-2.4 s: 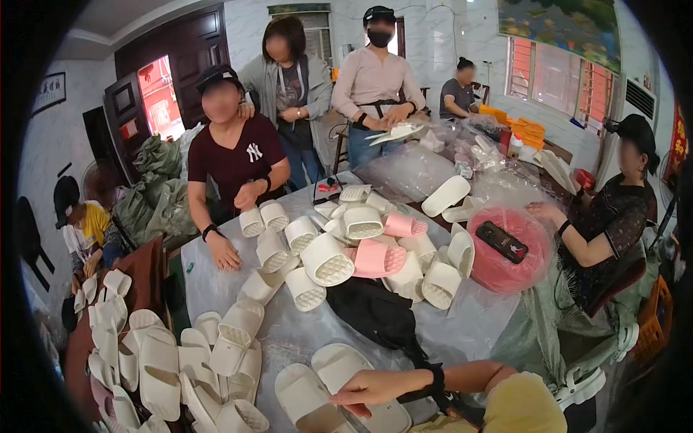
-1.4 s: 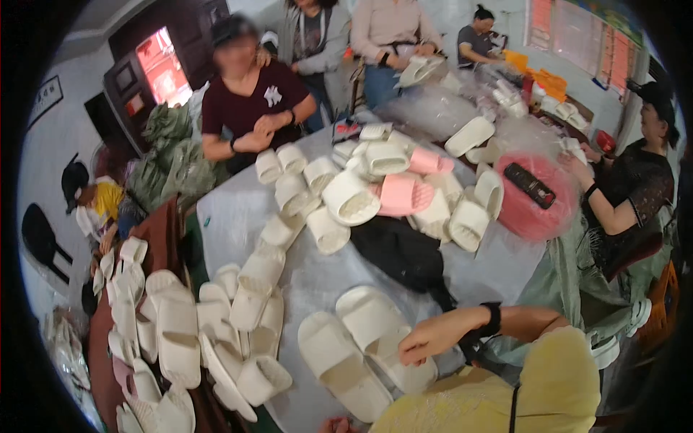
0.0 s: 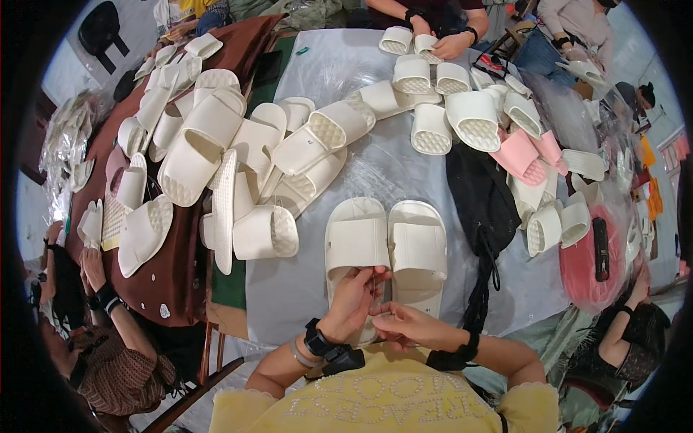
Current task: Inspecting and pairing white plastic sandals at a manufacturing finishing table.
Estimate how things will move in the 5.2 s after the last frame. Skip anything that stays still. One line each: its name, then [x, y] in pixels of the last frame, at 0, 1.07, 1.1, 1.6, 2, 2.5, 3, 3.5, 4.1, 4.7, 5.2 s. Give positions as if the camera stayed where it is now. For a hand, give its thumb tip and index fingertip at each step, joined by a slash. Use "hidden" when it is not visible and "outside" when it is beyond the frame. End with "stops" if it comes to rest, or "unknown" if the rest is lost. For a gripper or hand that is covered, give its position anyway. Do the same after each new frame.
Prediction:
white slide sandal: [356, 254] [356, 254] [356, 254] [364, 253] [371, 254] [382, 265] [379, 260] [432, 218] stops
white slide sandal: [418, 254] [418, 254] [418, 254] [414, 266] [416, 266] [416, 268] [417, 266] [419, 266] [415, 271] [425, 260] [423, 266]
left hand: [369, 267]/[376, 266] [359, 276]/[371, 280] [359, 277]/[371, 280] [357, 278]/[359, 276] [359, 286]/[349, 277] [348, 292]/[337, 278] [347, 293]/[332, 275] [341, 296]/[334, 289] [335, 223]/[321, 221] [332, 193]/[327, 195] [402, 221]/[397, 217]
right hand: [377, 320]/[369, 322] [466, 266]/[451, 264] [460, 265]/[442, 261] [406, 299]/[399, 282] [391, 290]/[398, 267] [388, 285]/[398, 260] [390, 288]/[401, 267] [394, 285]/[404, 269] [385, 285]/[394, 277] [384, 283]/[385, 274] [376, 284]/[379, 280]

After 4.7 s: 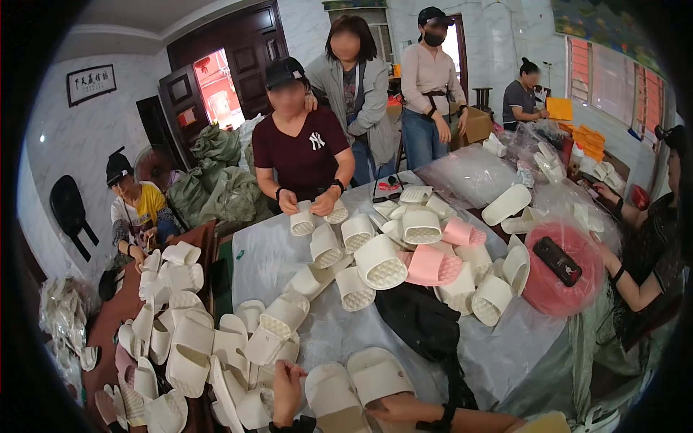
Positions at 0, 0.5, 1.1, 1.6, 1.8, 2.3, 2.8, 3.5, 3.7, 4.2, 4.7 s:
white slide sandal: [383, 388] [385, 392] [365, 385] stops
left hand: [298, 367]/[295, 369] [363, 365]/[360, 363] [347, 377]/[340, 369] [338, 374]/[343, 371] [334, 377]/[340, 373] [332, 377]/[339, 375] [331, 378]/[337, 376] [297, 378]/[317, 376] [311, 376]/[326, 378] [331, 372]/[337, 367] [368, 386]/[364, 371]
right hand: [371, 413]/[372, 406] [367, 417]/[372, 412] [374, 421]/[365, 406] [387, 334]/[374, 323] [442, 321]/[380, 358] [436, 264]/[389, 253] [346, 385]/[336, 371] [365, 350]/[360, 355] [365, 343]/[358, 349] [341, 385]/[337, 376] [353, 383]/[344, 377]

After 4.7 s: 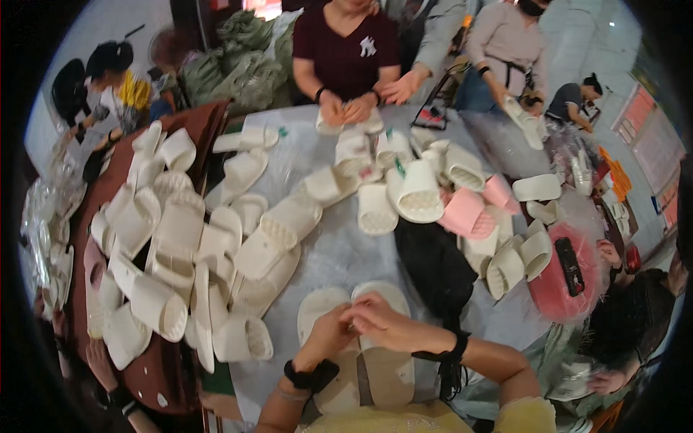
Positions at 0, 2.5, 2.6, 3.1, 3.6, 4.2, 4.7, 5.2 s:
left hand: [364, 328]/[363, 309] [365, 325]/[360, 318] [371, 318]/[367, 313] [382, 314]/[377, 308] [383, 313]/[377, 309] [382, 314]/[377, 309] [376, 310]/[371, 307] [378, 311]/[373, 305]
right hand: [357, 325]/[345, 314] [288, 341]/[281, 335] [252, 373]/[246, 367] [207, 365]/[201, 358] [201, 336]/[200, 327] [192, 318]/[192, 321] [198, 337]/[195, 333] [196, 332]/[193, 323]

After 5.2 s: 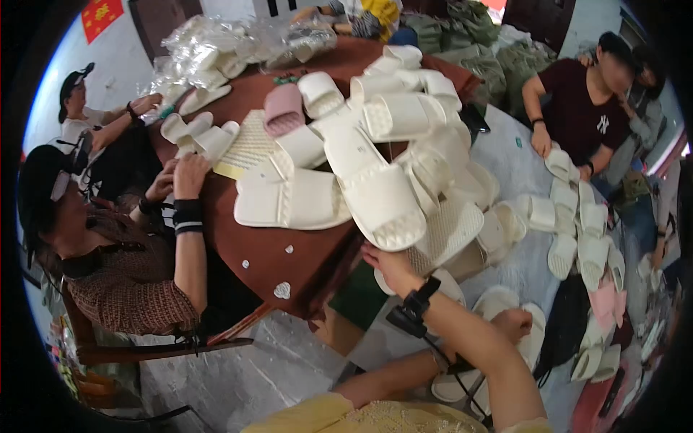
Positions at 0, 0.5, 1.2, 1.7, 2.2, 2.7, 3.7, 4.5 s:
left hand: [526, 331]/[525, 325] [525, 335]/[524, 330] [527, 335]/[526, 330] [527, 335]/[525, 331] [523, 314]/[526, 308] [516, 301]/[508, 299] [514, 314]/[517, 307] [517, 305]/[517, 301]
right hand: [366, 247]/[367, 237] [375, 233]/[354, 230] [365, 255]/[367, 236] [345, 269]/[345, 247] [545, 297]/[542, 281] [523, 324]/[516, 321] [533, 322]/[532, 312] [526, 316]/[522, 311]

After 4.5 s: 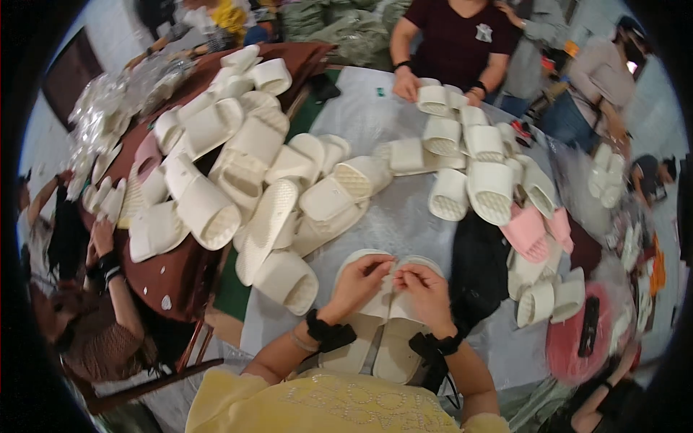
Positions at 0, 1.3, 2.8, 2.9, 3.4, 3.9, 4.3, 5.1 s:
white slide sandal: [355, 314] [355, 314] [355, 314] [355, 314] [355, 314] [355, 314] [355, 314] [575, 232]
white slide sandal: [409, 322] [409, 322] [409, 322] [409, 322] [409, 322] [409, 322] [409, 322] [567, 263]
left hand: [388, 266]/[392, 261] [384, 273]/[385, 274] [381, 277]/[380, 277] [378, 277]/[377, 276] [380, 275]/[377, 276] [388, 276]/[386, 276] [346, 265]/[347, 242] [312, 276]/[309, 263]
right hand: [408, 275]/[401, 270] [404, 275]/[397, 269] [394, 277]/[390, 271] [390, 280]/[386, 277] [402, 274]/[395, 270] [403, 277]/[400, 273] [383, 301]/[408, 259] [619, 251]/[637, 247]

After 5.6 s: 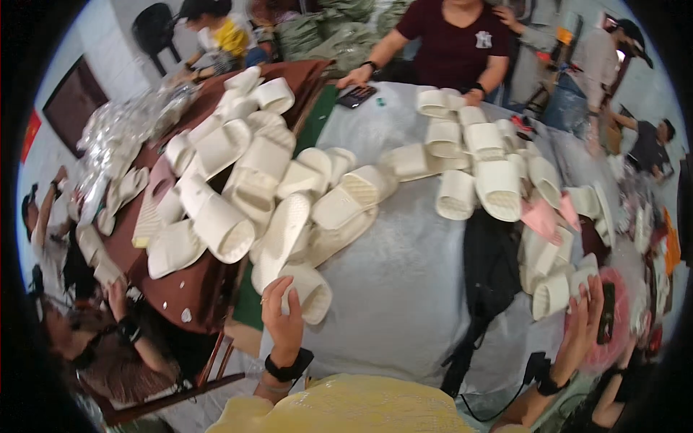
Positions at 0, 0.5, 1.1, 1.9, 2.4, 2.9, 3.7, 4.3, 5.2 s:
white slide sandal: [281, 240] [281, 240] [345, 279] [355, 269] [354, 272] [355, 273] [355, 275] [340, 302] [385, 313]
white slide sandal: hidden hidden [414, 293] [429, 282] [427, 285] [425, 288] [428, 291] [448, 310] [431, 301]
white slide sandal: [215, 219] [215, 219] [215, 219] [215, 219] [215, 219] [229, 241] [233, 242] [229, 253] [229, 253]
white slide sandal: [220, 148] [220, 148] [220, 148] [220, 148] [220, 148] [207, 194] [216, 194] [210, 194] [210, 194]
left hand: [294, 293]/[289, 280] [289, 294]/[282, 274] [334, 322]/[318, 291] [358, 333]/[327, 286] [358, 332]/[326, 287] [361, 339]/[329, 285] [361, 339]/[329, 285] [351, 332]/[330, 281] [357, 320]/[349, 293]
right hand: [587, 301]/[596, 281] [516, 314]/[513, 295] [426, 332]/[418, 316] [433, 326]/[419, 320] unknown

